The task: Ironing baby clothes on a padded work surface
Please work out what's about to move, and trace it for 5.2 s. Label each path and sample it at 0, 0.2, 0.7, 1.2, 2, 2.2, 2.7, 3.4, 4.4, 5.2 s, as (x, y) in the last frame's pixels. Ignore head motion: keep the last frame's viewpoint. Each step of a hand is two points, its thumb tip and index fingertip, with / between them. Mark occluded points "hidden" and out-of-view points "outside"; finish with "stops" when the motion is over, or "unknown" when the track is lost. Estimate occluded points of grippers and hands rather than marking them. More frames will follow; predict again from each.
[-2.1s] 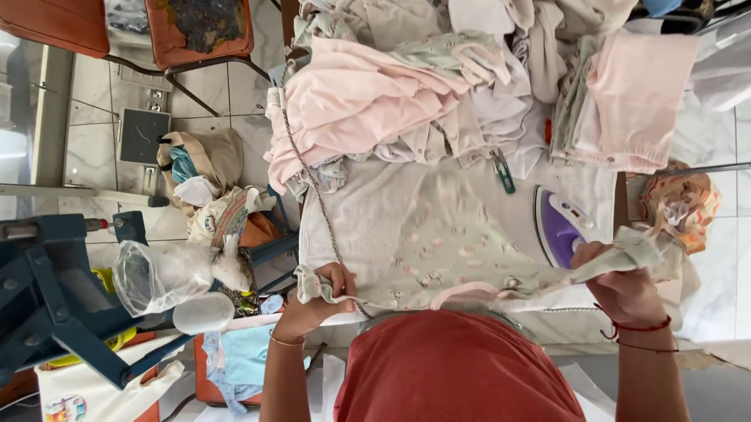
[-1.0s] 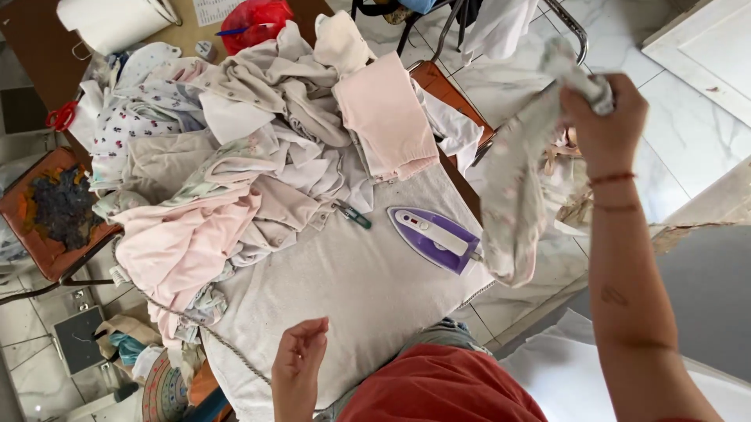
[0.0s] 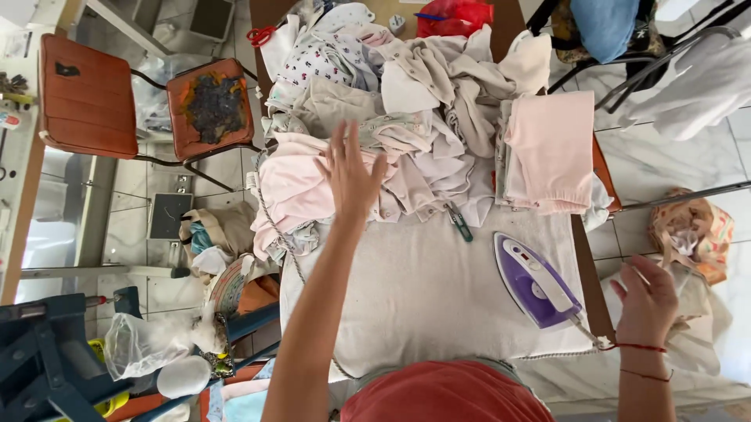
green printed baby onesie: (395, 129) (373, 112) (331, 48) (472, 370) (413, 257) (399, 295) (399, 301) (415, 277) (405, 243) (406, 297)
left hand: (385, 152)/(355, 120) (343, 87)/(348, 106) outside/(293, 39) (424, 387)/(429, 327) (273, 280)/(290, 280) (293, 343)/(308, 341) (318, 243)/(323, 231) (360, 321)/(350, 329) (284, 285)/(291, 295) (343, 354)/(336, 351)
right hand: (625, 269)/(633, 262) (596, 273)/(599, 261) (501, 273)/(498, 259) (536, 377)/(572, 384) (577, 306)/(568, 307) (507, 351)/(509, 369) (476, 303)/(475, 283) (469, 304)/(486, 303) (476, 261)/(486, 232) (464, 331)/(494, 303)

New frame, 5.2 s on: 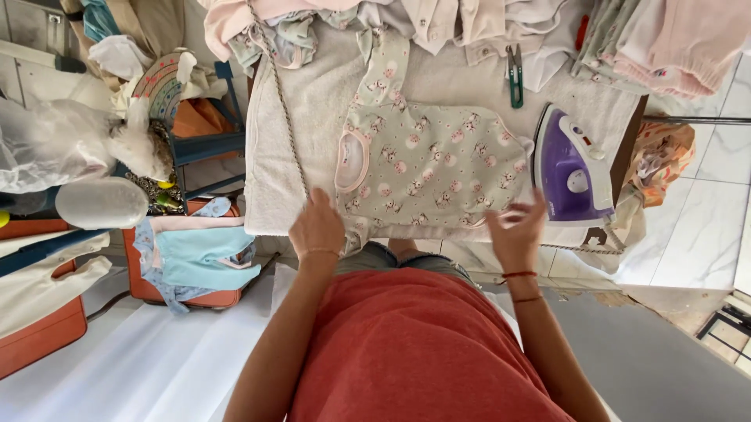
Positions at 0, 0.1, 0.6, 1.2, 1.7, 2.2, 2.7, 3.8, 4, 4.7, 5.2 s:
green printed baby onesie: (428, 162) (428, 159) (425, 158) (420, 147) (427, 147) (424, 145) (400, 156) (395, 140) (396, 135) (390, 149) (388, 180)
purple and white iron: (573, 168) (573, 168) (573, 168) (573, 168) (573, 168) (576, 165) (451, 150) (376, 223) (369, 221) (399, 219) (383, 179)
left hand: (335, 213)/(326, 208) (342, 172)/(331, 162) (378, 99)/(361, 98) (349, 77)/(344, 83) (429, 142)/(421, 101) (476, 236)/(495, 198) (361, 197)/(353, 190) (339, 237)/(337, 243) stops
right hand: (488, 213)/(535, 190) (529, 175)/(554, 151) (489, 136)/(493, 99) (485, 99)/(490, 85) (437, 158)/(473, 128) (583, 173)/(614, 165) (450, 152)/(451, 123) (382, 228)/(359, 210) (377, 227)/(352, 210) (419, 225)/(388, 213) (392, 177)/(377, 152)

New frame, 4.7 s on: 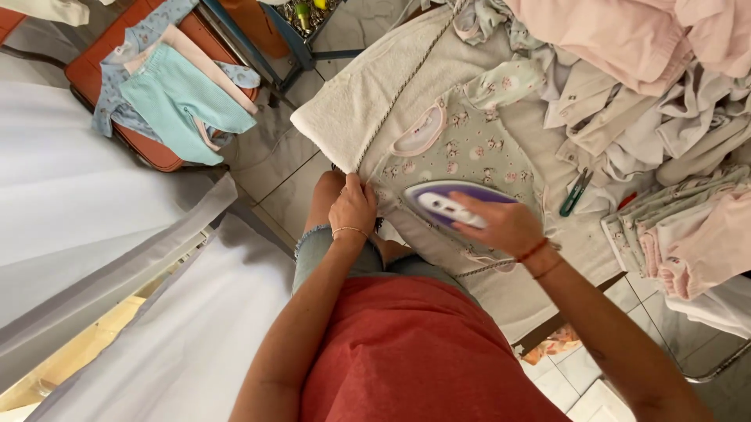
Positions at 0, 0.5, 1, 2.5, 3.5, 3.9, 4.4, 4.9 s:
green printed baby onesie: (464, 158) (441, 179) (443, 171) (489, 161) (486, 197) (585, 251) (483, 234) (417, 133)
purple and white iron: (455, 209) (474, 168) (496, 168) (421, 182) (569, 306) (565, 287) stops
left hand: (370, 188)/(362, 192) (372, 187)/(363, 191) (372, 185)/(362, 190) (374, 186)/(365, 188) (495, 113)/(475, 100) (587, 261)/(622, 241) (514, 206)/(498, 185) (489, 232)/(489, 220)
right hand: (460, 226)/(452, 197) (476, 174)/(488, 145) (493, 161)/(510, 140) (424, 196)/(425, 163) (597, 305)/(609, 302) (588, 276)/(694, 185) (532, 274)/(528, 266) (537, 234)/(518, 221)

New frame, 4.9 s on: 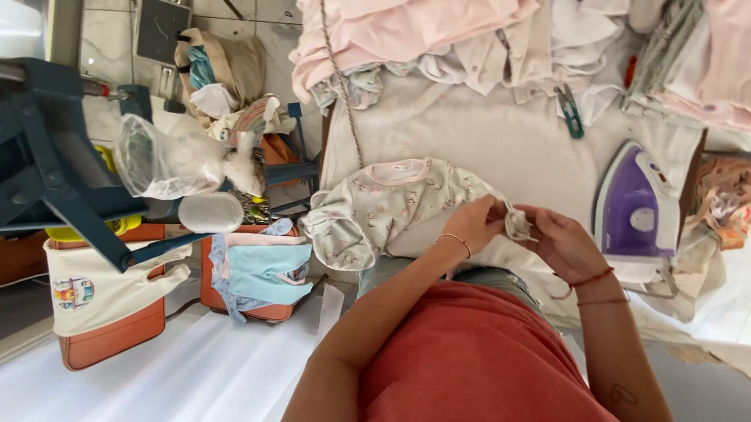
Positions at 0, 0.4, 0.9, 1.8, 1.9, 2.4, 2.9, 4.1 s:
green printed baby onesie: (387, 205) (359, 208) (398, 199) (373, 208) (376, 206) (363, 209) stops
purple and white iron: (637, 205) (637, 205) (637, 205) (637, 205) (637, 205) (637, 205) (548, 207) (479, 209)
left hand: (505, 225)/(500, 214) (409, 147)/(402, 131) (382, 137)/(355, 102) (448, 197)/(451, 191) (447, 214)/(455, 190) (508, 226)/(530, 196) (447, 162)/(434, 159) (430, 164)/(420, 163)
right hand: (535, 209)/(514, 206) (512, 210)/(519, 200) (537, 220)/(527, 215) (530, 184)/(540, 189) (545, 187)/(552, 194) (634, 209)/(655, 199) (550, 217)/(554, 187) (467, 202)/(478, 178)

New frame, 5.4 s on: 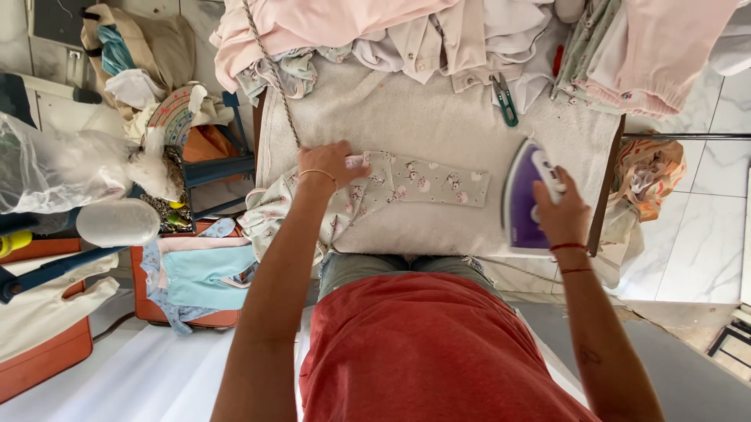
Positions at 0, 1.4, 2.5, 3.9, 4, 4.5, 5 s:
green printed baby onesie: (346, 199) (494, 148) (481, 156) (491, 154) (492, 152) (484, 153) (472, 156)
purple and white iron: (534, 199) (553, 215) stops
left hand: (367, 170)/(349, 161) (346, 192)/(334, 185) (376, 199)/(380, 194) (340, 194)/(324, 201) (341, 196)/(332, 201) (334, 222)/(320, 211) (379, 196)/(399, 175)
right hand: (533, 185)/(552, 171) (413, 167)/(414, 161) (384, 190)/(385, 184) (423, 173)/(413, 168) (421, 168)/(404, 167) (407, 180)/(391, 156) (566, 193)/(598, 193)

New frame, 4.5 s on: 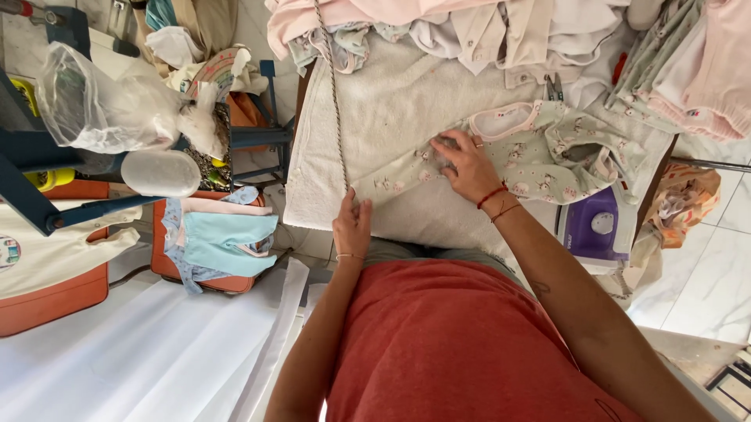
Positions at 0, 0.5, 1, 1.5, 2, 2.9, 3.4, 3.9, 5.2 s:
green printed baby onesie: (528, 155) (516, 157) (516, 157) (516, 157) (516, 157) (516, 157) (516, 157) (516, 157) (433, 171)
purple and white iron: (596, 223) (596, 223) (572, 279) (407, 183) (405, 184) (376, 189) (389, 189) (479, 240) (627, 257)
left hand: (367, 203)/(353, 190) (416, 184)/(441, 165) (391, 224)/(389, 183) (349, 196)/(350, 181) (338, 201)/(348, 182) (311, 186)/(320, 185) (311, 191)/(322, 188) (408, 153)/(415, 149) (508, 268)/(500, 256)
right hand: (445, 172)/(433, 145) (610, 207)/(645, 212) (590, 272)/(606, 264) (412, 168)/(431, 148) (415, 170)/(434, 148) (361, 190)/(360, 160) (376, 185)/(386, 152) (470, 251)/(461, 222) (587, 124)/(546, 124)

